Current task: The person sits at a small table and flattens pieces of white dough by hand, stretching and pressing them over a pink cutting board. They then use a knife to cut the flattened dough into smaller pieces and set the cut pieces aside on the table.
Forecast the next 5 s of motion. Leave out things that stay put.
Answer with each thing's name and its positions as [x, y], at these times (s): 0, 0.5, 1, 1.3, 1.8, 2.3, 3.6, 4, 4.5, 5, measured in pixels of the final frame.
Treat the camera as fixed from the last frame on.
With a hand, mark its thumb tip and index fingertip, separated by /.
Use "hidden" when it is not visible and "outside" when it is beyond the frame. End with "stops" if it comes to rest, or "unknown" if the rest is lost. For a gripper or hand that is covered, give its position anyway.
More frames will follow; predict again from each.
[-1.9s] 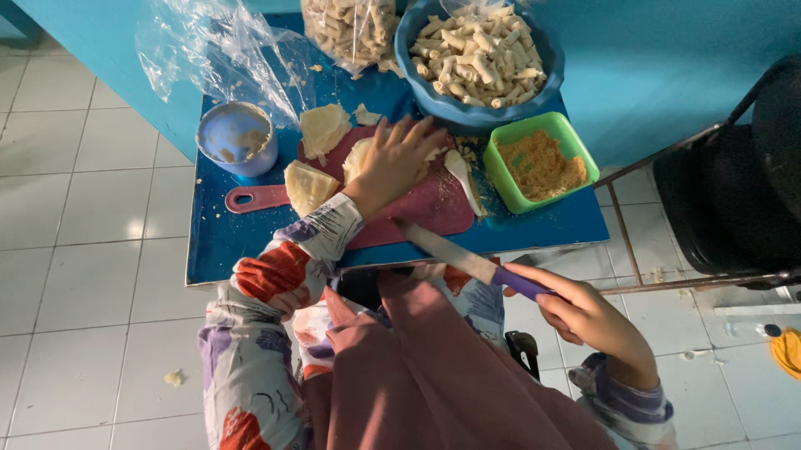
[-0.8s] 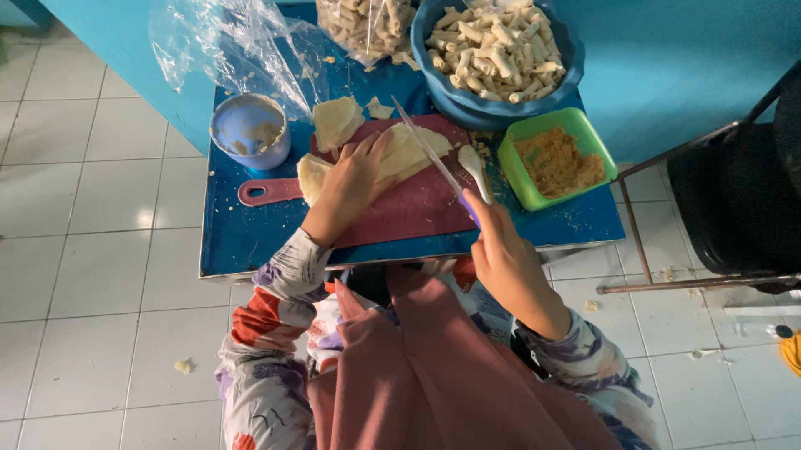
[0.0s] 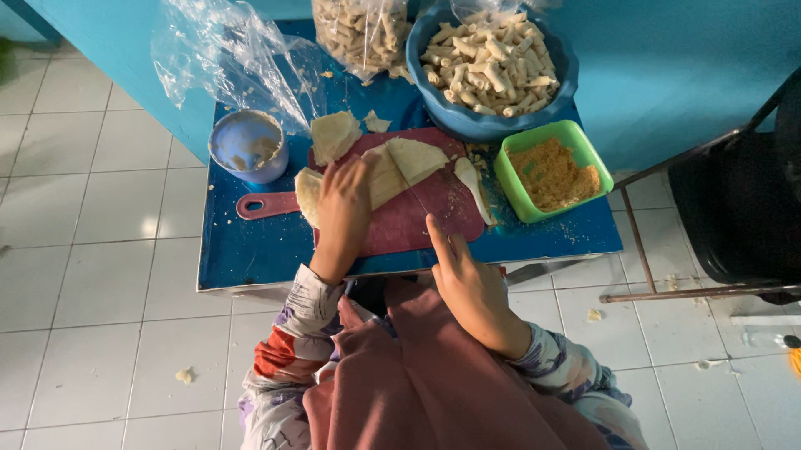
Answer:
knife with purple handle: [414, 198] [414, 202] [417, 201] [421, 184] [407, 174] [393, 151] [434, 212] [454, 232] [454, 156] [436, 165]
thick layered dough piece: [382, 179] [389, 176] hidden hidden hidden hidden hidden [401, 171] [393, 190] [386, 194]
left hand: [363, 184]/[371, 154] [376, 167]/[370, 144] [389, 169]/[380, 141] [390, 166]/[380, 145] [395, 168]/[385, 145] [401, 168]/[384, 143] [392, 169]/[381, 143] [394, 166]/[384, 140] [404, 164]/[374, 145] [399, 164]/[386, 134]
right hand: [443, 261]/[433, 217] [445, 258]/[433, 217] [444, 262]/[433, 218] [453, 227]/[443, 196] [443, 227]/[431, 192] [427, 204]/[413, 173] [469, 274]/[455, 236] [511, 289]/[489, 251] [497, 208]/[479, 168] [405, 81]/[408, 74]

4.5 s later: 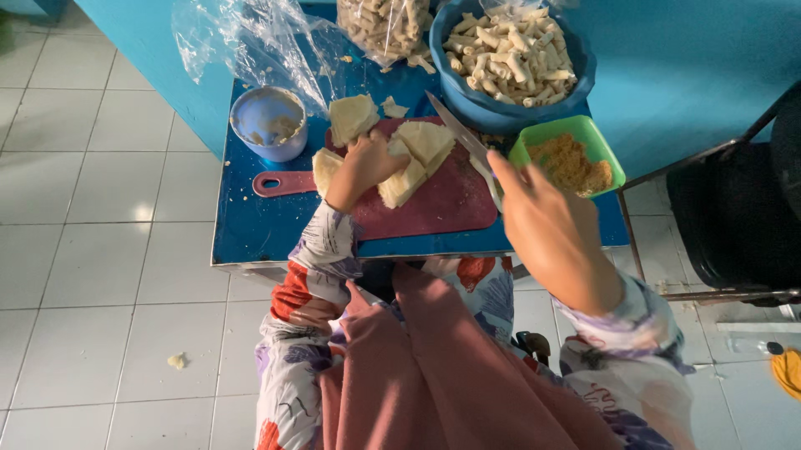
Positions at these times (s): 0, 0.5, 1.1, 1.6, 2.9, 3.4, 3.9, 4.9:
knife with purple handle: [471, 145] [451, 154] [430, 163] [431, 180] [660, 113] hidden hidden [604, 203]
clear plastic bag: [258, 46] [258, 46] [258, 46] [258, 46] [258, 46] [258, 46] [232, 45] [272, 26]
triangular dough piece: [429, 143] [429, 143] [429, 143] [429, 143] [429, 143] [429, 143] [429, 143] [397, 130]
left hand: [412, 155]/[382, 136] [408, 155]/[396, 125] [395, 157]/[384, 147] [393, 159]/[382, 148] [391, 161]/[375, 142] [391, 168]/[376, 139] [285, 76]/[287, 67] [357, 14]/[353, 14]
right hand: [510, 198]/[494, 158] [420, 72]/[422, 65] [472, 214]/[459, 176] [477, 236]/[461, 204] [687, 162]/[686, 144] [607, 174]/[603, 163] [545, 165]/[533, 151] [393, 153]/[404, 125]

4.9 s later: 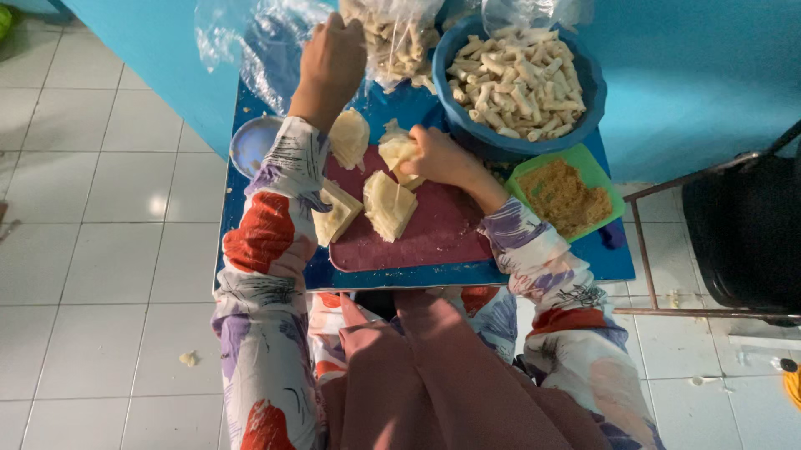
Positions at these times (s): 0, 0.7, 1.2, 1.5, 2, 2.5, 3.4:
clear plastic bag: [275, 48] [253, 43] [269, 59] [303, 46] [316, 64] [331, 79] [331, 79]
ragged stack of dough sheets: [349, 138] [347, 150] [368, 113] [392, 77] [283, 68] stops
triangular dough piece: [400, 153] [340, 123] [393, 80] [403, 73] [311, 80] stops
thick layered dough piece: [389, 205] [389, 205] [389, 205] [389, 205] [389, 205] [390, 201] [351, 102]
left hand: [362, 29]/[359, 28] [327, 25]/[325, 15] [351, 31]/[348, 27] [394, 47]/[402, 41] [377, 56]/[385, 39] [351, 199]/[357, 175] [342, 200]/[337, 184]
right hand: [399, 167]/[410, 138] [328, 140]/[326, 119] [394, 70]/[383, 64] [395, 28]/[378, 22] [392, 172]/[392, 166] [388, 196]/[380, 165] [432, 113]/[435, 83]

